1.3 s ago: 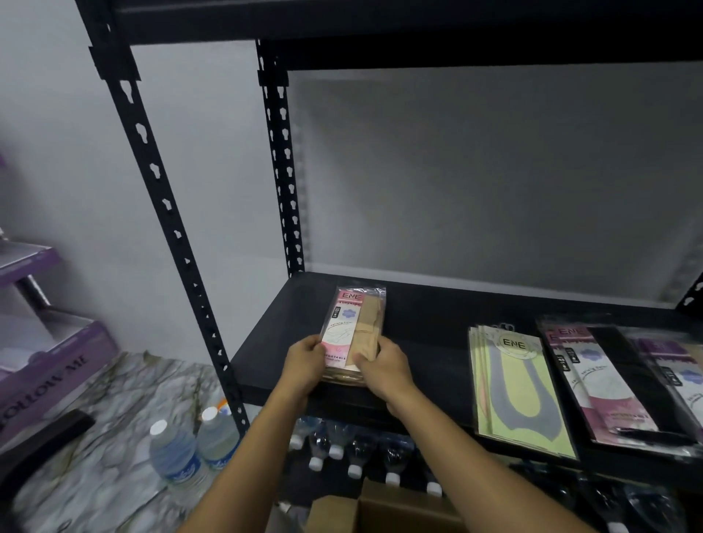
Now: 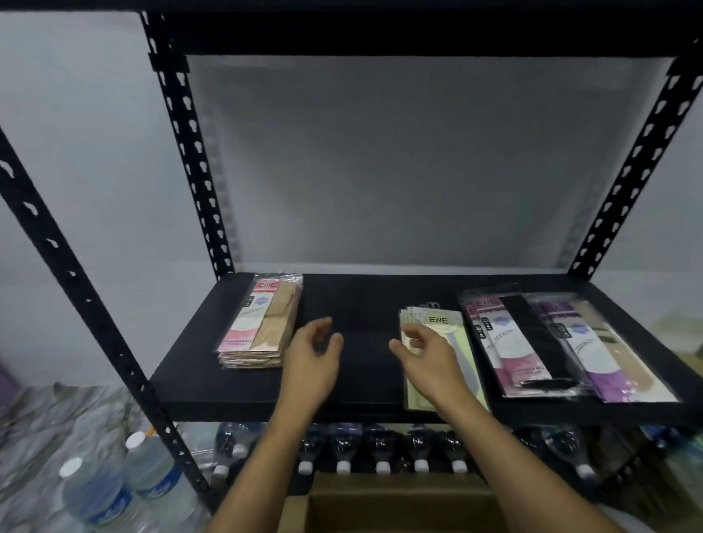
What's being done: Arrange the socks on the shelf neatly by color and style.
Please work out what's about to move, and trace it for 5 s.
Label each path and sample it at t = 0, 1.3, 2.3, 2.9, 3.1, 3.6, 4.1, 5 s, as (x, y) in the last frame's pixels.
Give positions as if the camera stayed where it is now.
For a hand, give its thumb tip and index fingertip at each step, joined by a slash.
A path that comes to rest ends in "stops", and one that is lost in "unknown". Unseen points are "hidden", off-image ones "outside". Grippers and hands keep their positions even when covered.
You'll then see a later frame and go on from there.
yellow-green packs of grey liner socks: (443, 354) (436, 357) (367, 323) stops
left hand: (338, 335)/(333, 318) (420, 375)/(429, 363) (343, 337)/(345, 331) (341, 329)/(338, 323) (343, 325)/(329, 317) (453, 351)/(440, 335) (529, 365)/(528, 355) (507, 359)/(511, 346)
right hand: (393, 340)/(402, 325) (451, 374)/(455, 365) (388, 341)/(382, 334) (381, 336)/(377, 328) (380, 333)/(380, 326) (492, 325)/(500, 315) (560, 352)/(559, 359) (546, 351)/(538, 356)

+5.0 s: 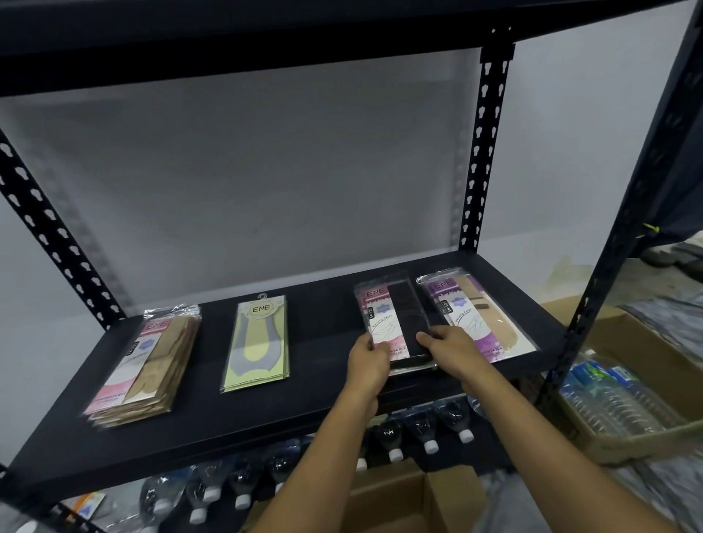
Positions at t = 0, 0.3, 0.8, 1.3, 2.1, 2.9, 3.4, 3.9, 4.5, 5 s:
black sock packs with pink labels: (395, 322) (365, 319) (346, 316) stops
beige sock packs with purple labels: (475, 315) (475, 315) (475, 315) (475, 315) (475, 315) (470, 313) (470, 308) (469, 307) (450, 305) (435, 301)
left hand: (387, 347)/(392, 334) (354, 345)/(362, 330) (332, 340)/(340, 326) (331, 339)/(332, 328) (393, 313)/(368, 294) (489, 344)/(466, 321) (480, 339)/(463, 318) (477, 331)/(468, 311) (459, 324)/(458, 313) (437, 318)/(437, 311)
right hand: (419, 332)/(415, 338) (388, 328)/(384, 337) (366, 324)/(363, 330) (367, 321)/(362, 326) (420, 315)/(428, 309) (511, 337)/(521, 321) (507, 329)/(515, 317) (497, 325)/(502, 318) (474, 321)/(478, 314) (459, 317)/(462, 310)

